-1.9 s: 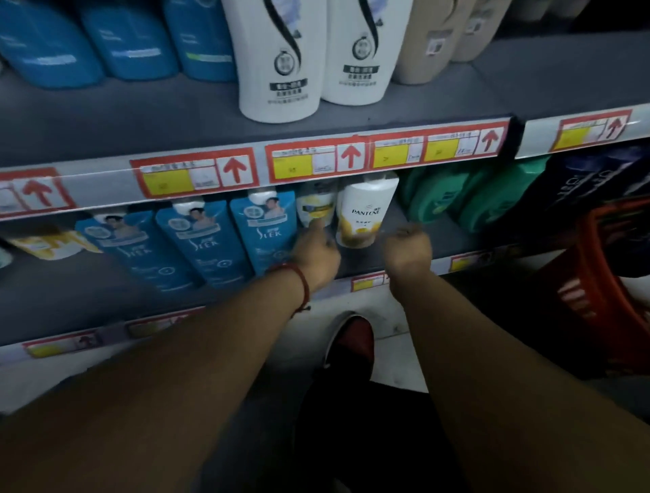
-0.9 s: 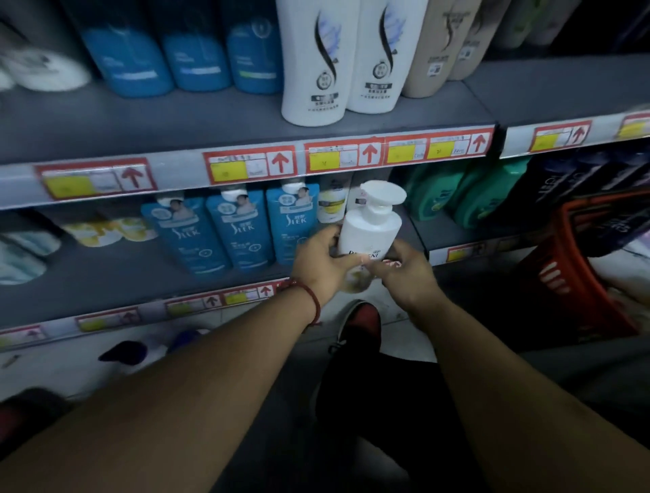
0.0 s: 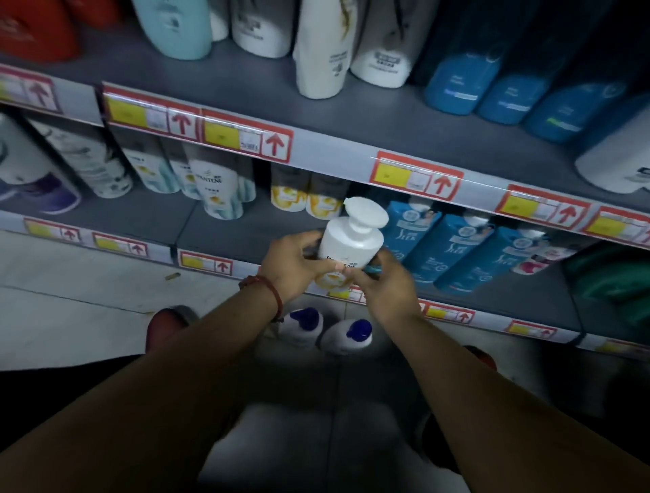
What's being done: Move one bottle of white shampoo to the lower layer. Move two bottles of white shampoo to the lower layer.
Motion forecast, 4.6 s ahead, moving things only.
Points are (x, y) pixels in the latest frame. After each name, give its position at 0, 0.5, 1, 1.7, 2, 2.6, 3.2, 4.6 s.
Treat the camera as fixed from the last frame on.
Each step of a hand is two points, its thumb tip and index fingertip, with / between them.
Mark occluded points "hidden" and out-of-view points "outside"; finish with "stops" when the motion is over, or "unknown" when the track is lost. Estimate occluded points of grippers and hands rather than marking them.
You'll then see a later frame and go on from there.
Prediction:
white and yellow Pantene pump bottle: (346, 249) (296, 208) (289, 204) (289, 195) (283, 202) stops
white Head & Shoulders bottle with blue pump and yellow label: (301, 327) (301, 327) (301, 327) (301, 327) (301, 327) (301, 326) (310, 308) (570, 296)
white Head & Shoulders bottle with blue pump and pink label: (346, 337) (346, 337) (346, 337) (346, 337) (346, 337) (347, 333) (368, 324) (607, 291)
left hand: (341, 266)/(335, 237) (291, 211)/(286, 191) (272, 228)/(276, 227) (268, 221)/(274, 220) (263, 241)/(273, 244) (307, 339)/(303, 311) (320, 316)/(313, 302) (586, 314)/(568, 275)
right hand: (346, 266)/(361, 251) (300, 211)/(313, 202) (293, 232)/(299, 220) (295, 232)/(291, 216) (320, 244)/(316, 251) (354, 352)/(360, 309) (364, 324)/(368, 306) (588, 294)/(601, 269)

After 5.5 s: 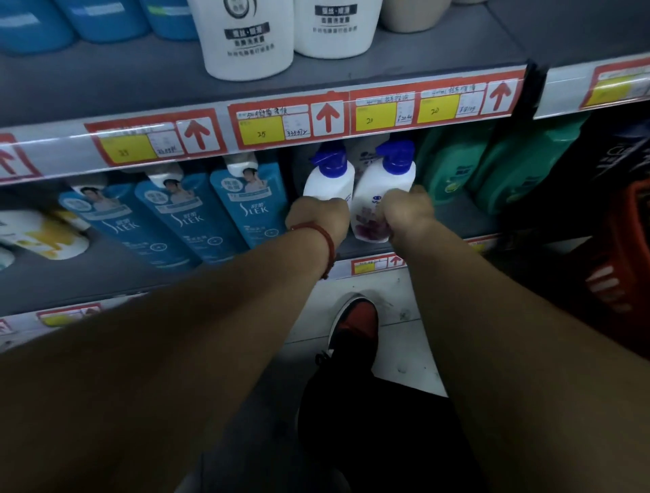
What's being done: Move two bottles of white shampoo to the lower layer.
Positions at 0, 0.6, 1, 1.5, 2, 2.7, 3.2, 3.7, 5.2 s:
white Head & Shoulders bottle with blue pump and yellow label: (329, 190) (323, 190) (321, 187) (319, 184) (320, 184) (309, 198) stops
white Head & Shoulders bottle with blue pump and pink label: (383, 197) (375, 189) (372, 184) (371, 180) (371, 180) (359, 194) stops
left hand: (330, 207)/(323, 208) (346, 201)/(333, 212) (341, 199)/(331, 208) (340, 197)/(328, 205) (345, 206)/(326, 209) (304, 263)/(290, 214) outside unknown
right hand: (385, 210)/(390, 192) (367, 214)/(368, 201) (357, 202)/(364, 191) (360, 201)/(366, 189) (357, 204)/(360, 194) (340, 240)/(356, 188) outside unknown

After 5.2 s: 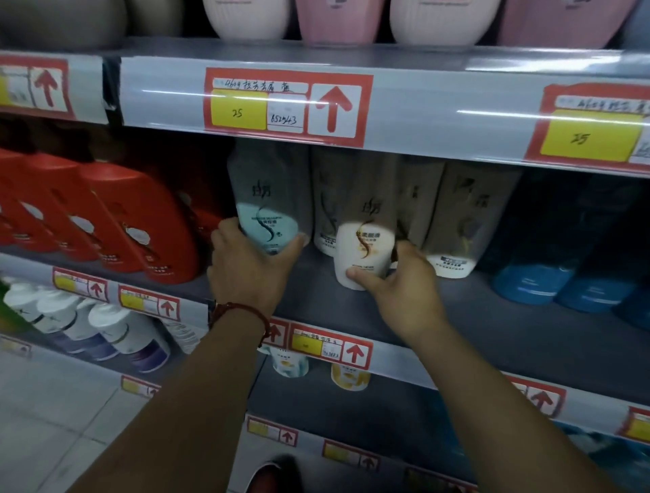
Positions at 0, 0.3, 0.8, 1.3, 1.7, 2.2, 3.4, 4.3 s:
light blue Lafang shampoo bottle: (264, 203) (249, 205) (247, 211) (247, 217) stops
slim white Lafang bottle with gold swirl: (366, 226) (331, 219) (310, 221) stops
white SLEK pump bottle: outside outside outside outside outside outside (594, 288) (406, 236)
white SLEK pump bottle: outside outside outside outside outside outside outside (503, 251)
left hand: (308, 238)/(248, 225) (278, 239)/(248, 227) (277, 258)/(251, 248) (429, 308)/(387, 262) outside outside (611, 342)/(566, 299) (416, 279)/(390, 243)
right hand: (348, 269)/(377, 252) (323, 265)/(346, 250) (323, 272)/(335, 255) (524, 331)/(540, 268) outside outside outside (479, 283)/(513, 267)

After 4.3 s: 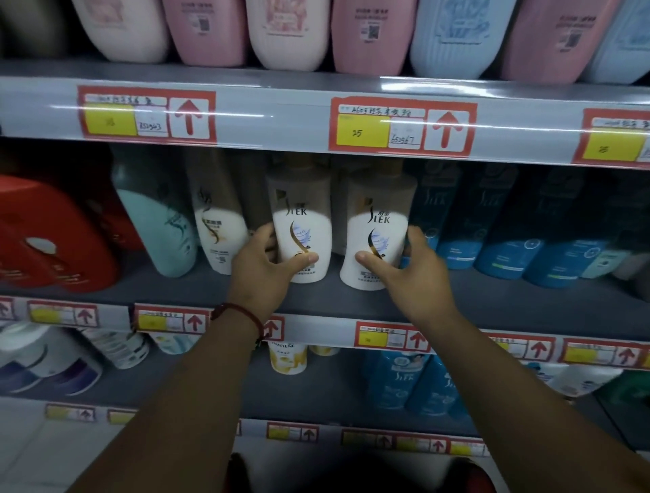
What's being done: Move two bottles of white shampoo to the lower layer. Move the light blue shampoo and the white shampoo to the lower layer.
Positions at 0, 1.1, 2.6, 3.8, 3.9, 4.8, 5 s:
light blue Lafang shampoo bottle: (157, 215) (157, 215) (157, 214) (384, 291) (414, 288) (437, 240) (450, 244)
slim white Lafang bottle with gold swirl: (216, 215) (216, 215) (216, 213) (519, 280) (537, 279) (507, 244) (510, 246)
white SLEK pump bottle: (376, 226) (357, 221) (353, 238) stops
left hand: (314, 257)/(293, 229) (312, 251)/(290, 227) (175, 248)/(153, 229) (402, 329)/(392, 304) (430, 319)/(421, 296) (458, 283)/(437, 251) (468, 289)/(447, 255)
right hand: (360, 253)/(387, 238) (337, 246)/(367, 236) (205, 253)/(226, 233) (511, 325)/(515, 295) (525, 315)/(533, 292) (503, 280)/(514, 259) (507, 282)/(516, 255)

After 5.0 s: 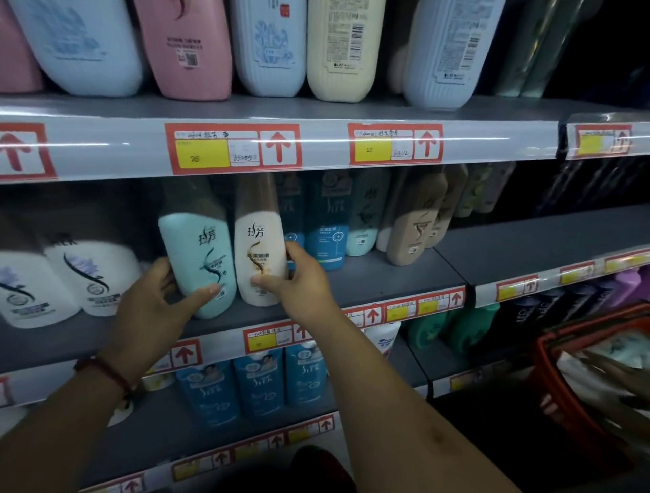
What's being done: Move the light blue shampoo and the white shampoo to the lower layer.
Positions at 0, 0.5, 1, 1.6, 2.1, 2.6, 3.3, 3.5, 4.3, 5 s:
light blue Lafang shampoo bottle: (198, 252) (270, 249) (312, 239) (308, 236) (306, 235) (312, 235) (312, 236) (313, 238) (315, 237) (321, 237)
slim white Lafang bottle with gold swirl: (260, 244) (323, 240) (368, 234) (365, 232) (365, 232) (365, 232) (367, 223) (379, 220) (414, 216) (414, 215)
tan Lafang shampoo bottle: (416, 218) (416, 218) (416, 218) (417, 210) (455, 210) stops
left hand: (218, 293)/(201, 263) (287, 290)/(270, 261) (323, 279)/(306, 251) (329, 287)/(309, 268) (318, 291)/(312, 269) (324, 290)/(319, 267) (318, 277)/(302, 255) (319, 279)/(303, 256) (319, 279)/(306, 255) (324, 276)/(302, 254)
right hand: (255, 278)/(266, 251) (317, 278)/(328, 253) (365, 277)/(378, 246) (389, 241)/(423, 233) (427, 238)/(456, 233) (425, 246)/(461, 234) (345, 250)/(386, 244) (355, 248)/(394, 239) (396, 238)/(424, 231) (396, 249)/(419, 237)

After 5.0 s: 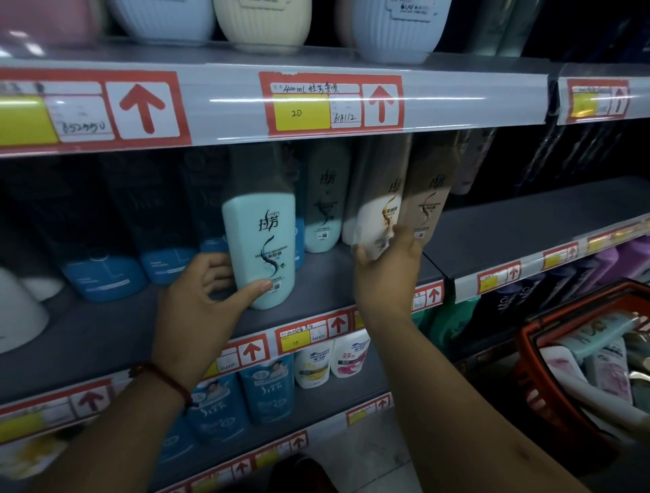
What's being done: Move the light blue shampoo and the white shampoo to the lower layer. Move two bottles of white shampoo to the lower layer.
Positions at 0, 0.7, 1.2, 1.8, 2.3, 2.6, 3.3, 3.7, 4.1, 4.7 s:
light blue Lafang shampoo bottle: (261, 236) (342, 217) (342, 214) (338, 210) stops
white SLEK pump bottle: (18, 307) (18, 307) (18, 307) (18, 307) (18, 307) (18, 307) (18, 307) (18, 307) (18, 307) outside
left hand: (270, 284)/(243, 258) (328, 293)/(312, 256) (338, 289)/(321, 245) (336, 290)/(311, 242) (334, 288)/(313, 242) (331, 287)/(310, 241) (241, 303)/(217, 249) (49, 375)/(14, 311) outside outside
right hand: (360, 243)/(388, 227) (349, 272)/(346, 247) (350, 271)/(345, 246) (346, 273)/(342, 248) (348, 274)/(342, 248) (344, 273)/(348, 239) (284, 303)/(293, 248) (121, 335)/(157, 269) outside/(37, 276) outside/(6, 289)

